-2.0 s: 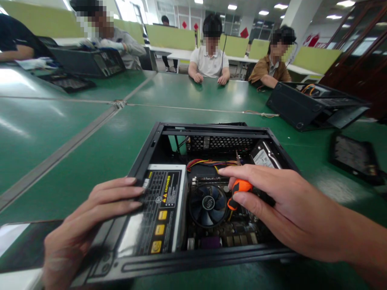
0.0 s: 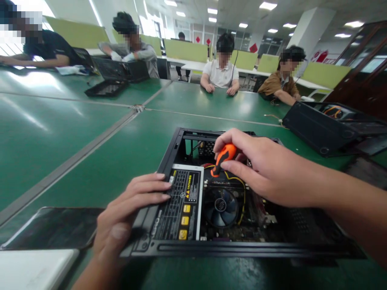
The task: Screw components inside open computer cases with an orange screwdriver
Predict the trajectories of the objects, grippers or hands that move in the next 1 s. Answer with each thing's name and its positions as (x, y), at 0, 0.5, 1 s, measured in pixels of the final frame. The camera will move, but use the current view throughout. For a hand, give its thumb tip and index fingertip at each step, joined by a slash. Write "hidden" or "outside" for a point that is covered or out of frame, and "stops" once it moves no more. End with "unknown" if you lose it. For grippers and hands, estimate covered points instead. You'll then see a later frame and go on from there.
orange screwdriver: (224, 159) (217, 164) (217, 167)
left hand: (134, 224)/(165, 203) (131, 228)/(166, 202) (128, 231)/(166, 203)
right hand: (225, 170)/(215, 160) (219, 171)/(210, 163) (220, 173)/(210, 167)

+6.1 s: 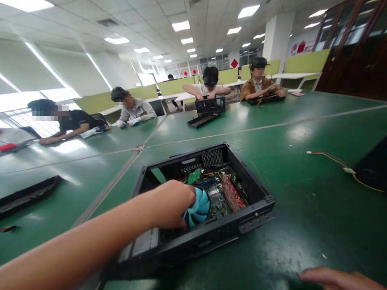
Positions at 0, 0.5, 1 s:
orange screwdriver: hidden (293, 189) (283, 212)
turquoise CPU cooler fan: (197, 206) (207, 202) (200, 218)
black computer case with green motherboard and red card: (197, 209) (197, 209) (204, 219)
left hand: (185, 219)/(188, 216) (214, 216)/(204, 197) (195, 240)/(200, 213)

